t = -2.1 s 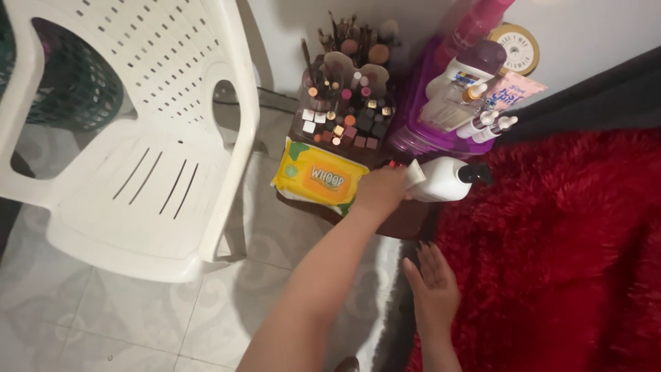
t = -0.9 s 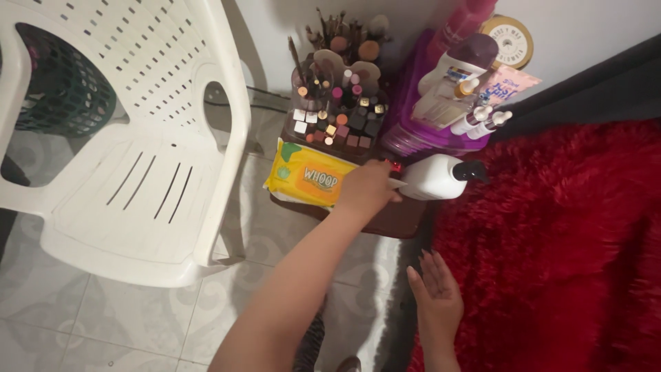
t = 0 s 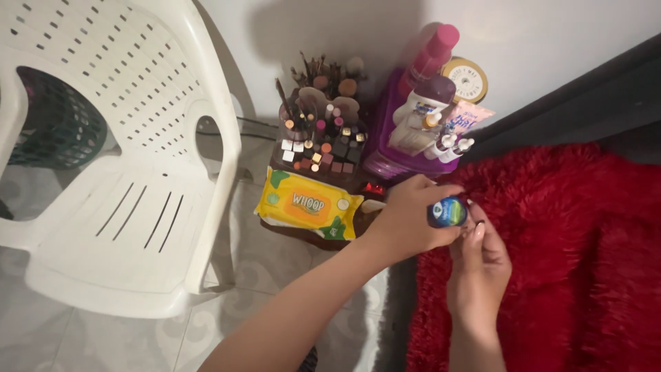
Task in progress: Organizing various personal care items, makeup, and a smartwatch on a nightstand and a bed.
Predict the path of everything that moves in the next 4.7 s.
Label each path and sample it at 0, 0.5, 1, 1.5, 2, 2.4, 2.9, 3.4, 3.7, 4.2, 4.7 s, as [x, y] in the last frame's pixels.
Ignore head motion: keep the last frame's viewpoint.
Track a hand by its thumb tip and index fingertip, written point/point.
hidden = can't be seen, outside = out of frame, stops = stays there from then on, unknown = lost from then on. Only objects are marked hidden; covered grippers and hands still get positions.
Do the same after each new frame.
small blue-lidded jar: [447, 213] hidden hidden hidden hidden [456, 114] [456, 114] [456, 114] [456, 114] hidden hidden
left hand: [459, 231]/[457, 192] [500, 178]/[502, 168] [509, 101]/[516, 92] [488, 109]/[490, 101] [479, 113]/[483, 98] [537, 98]/[531, 98] [525, 189]/[550, 189] outside outside outside outside
right hand: [478, 229]/[473, 208] [492, 177]/[495, 161] [505, 101]/[510, 99] [481, 109]/[483, 116] [481, 111]/[487, 116] [509, 122]/[513, 122] [631, 250]/[605, 232] outside outside outside outside

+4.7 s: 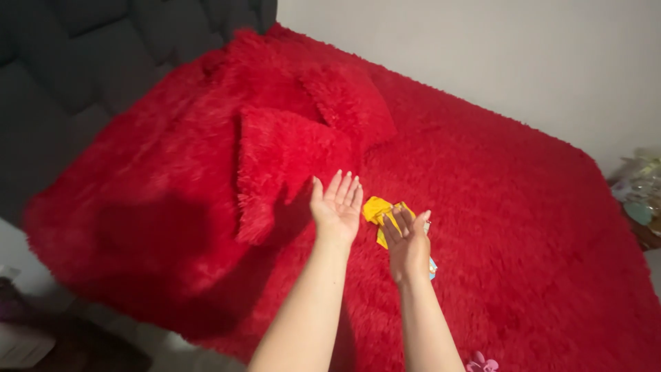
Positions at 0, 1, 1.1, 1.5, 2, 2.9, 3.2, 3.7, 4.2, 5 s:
smartwatch with cream strap: [423, 252] [423, 252] [423, 252] [430, 249] [419, 258] [435, 258] [439, 279] [433, 291] [437, 287] hidden
light blue sachet: [433, 269] [433, 269] [433, 269] [433, 269] [433, 269] [448, 282] [454, 298] [449, 309] [452, 305] [459, 303]
yellow cloth with green stripes: [384, 216] [384, 216] [384, 216] [384, 216] [384, 216] [384, 216] [384, 216] [384, 216] [422, 237] [447, 267]
left hand: [312, 177]/[341, 171] [411, 249]/[414, 255] [421, 255]/[418, 261] [434, 259]/[418, 253] [425, 269]/[414, 267] [449, 275]/[444, 270] [451, 291]/[448, 286] [435, 246]/[415, 239] [413, 241]/[411, 237] [447, 273]/[437, 270]
right hand: [429, 214]/[401, 208] [471, 279]/[451, 279] [472, 282]/[453, 283] [466, 287]/[450, 289] [463, 289]/[447, 290] [462, 290]/[443, 287] [456, 296]/[441, 292] [448, 300]/[438, 295] [452, 295]/[442, 291] [448, 293]/[442, 289]

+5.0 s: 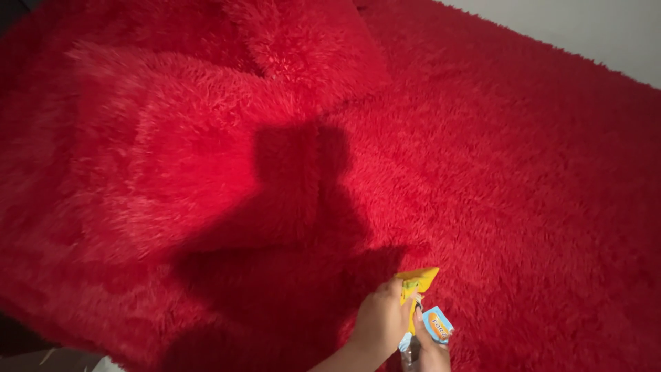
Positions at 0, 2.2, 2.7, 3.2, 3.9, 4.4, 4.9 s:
light blue sachet: [432, 330] hidden hidden [39, 371] outside outside outside
left hand: [414, 296]/[401, 288] outside outside outside outside outside outside

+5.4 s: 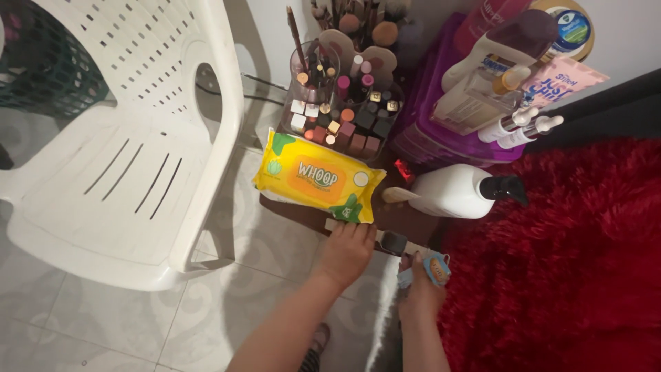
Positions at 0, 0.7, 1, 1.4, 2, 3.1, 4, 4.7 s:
smartwatch with cream strap: [393, 243] [379, 225] stops
light blue sachet: [429, 271] [437, 273] [439, 275] [409, 198] [393, 51] hidden hidden hidden
left hand: [367, 243]/[370, 225] [409, 263]/[411, 245] [433, 263]/[432, 257] [396, 174]/[397, 173] [389, 60]/[384, 65] [391, 105]/[394, 103] [384, 124]/[386, 109] [392, 110]/[393, 100]
right hand: [417, 256]/[422, 255] [420, 265]/[422, 257] [421, 266]/[426, 258] [404, 210]/[406, 202] [390, 188]/[396, 176] [389, 194]/[403, 182] [393, 196]/[408, 183] [398, 203]/[409, 186]

